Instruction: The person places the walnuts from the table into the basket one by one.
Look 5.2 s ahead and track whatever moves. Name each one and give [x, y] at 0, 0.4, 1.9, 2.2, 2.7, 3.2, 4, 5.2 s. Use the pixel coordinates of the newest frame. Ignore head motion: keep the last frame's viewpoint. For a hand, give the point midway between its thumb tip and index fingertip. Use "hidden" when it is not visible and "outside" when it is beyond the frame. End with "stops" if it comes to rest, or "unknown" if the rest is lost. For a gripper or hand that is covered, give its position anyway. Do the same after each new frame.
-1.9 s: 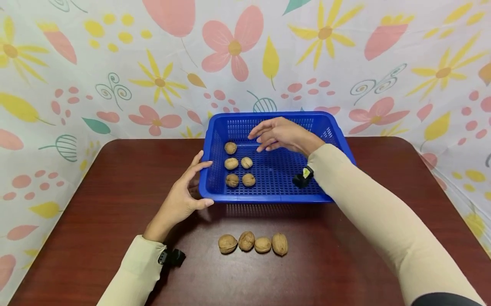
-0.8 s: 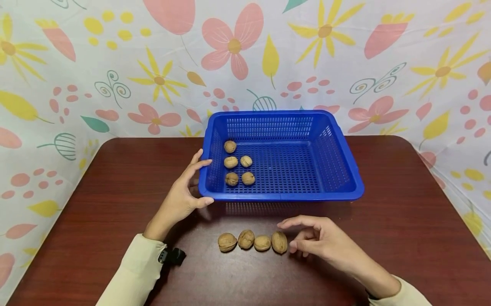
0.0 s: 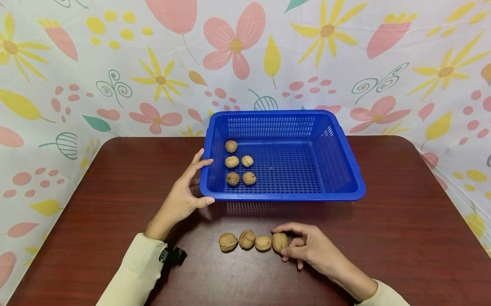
large oval walnut: [280, 242] [282, 245] [253, 124] [250, 132] [248, 146] stops
right hand: [285, 243] [287, 246] [261, 120] [256, 129] [254, 143] [254, 144] [268, 131] [284, 241]

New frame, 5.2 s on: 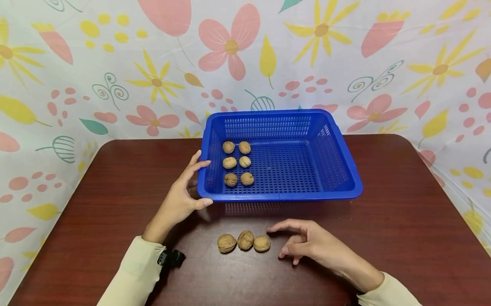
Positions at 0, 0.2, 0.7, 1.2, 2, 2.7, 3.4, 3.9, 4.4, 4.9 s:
small light walnut: [262, 244] [262, 244] [262, 245] [264, 246] [300, 186] [271, 133] [263, 165] [265, 174] [260, 173] [260, 173]
right hand: [283, 241] [277, 243] [270, 246] [268, 247] [306, 184] [280, 131] [270, 163] [270, 173] [270, 169] [281, 151]

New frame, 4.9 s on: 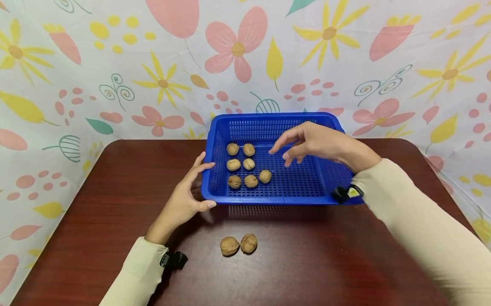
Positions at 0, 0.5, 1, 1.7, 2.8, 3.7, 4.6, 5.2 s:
dark-veined brown walnut: [249, 243] [249, 243] [249, 243] [247, 244] [281, 169] [266, 138] [265, 160] [264, 159]
right hand: [286, 154] [294, 212] [271, 249] [255, 245] [287, 167] [273, 136] [271, 158] [273, 139]

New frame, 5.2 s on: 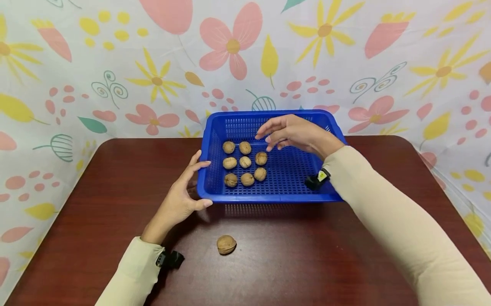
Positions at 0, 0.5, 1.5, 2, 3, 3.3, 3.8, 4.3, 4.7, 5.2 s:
round brown walnut: [226, 245] [226, 245] [225, 246] [223, 249] [251, 132] [259, 121] [262, 138] [261, 145] stops
right hand: [270, 137] [267, 203] [230, 249] [227, 251] [257, 132] [266, 117] [269, 135] [267, 141] stops

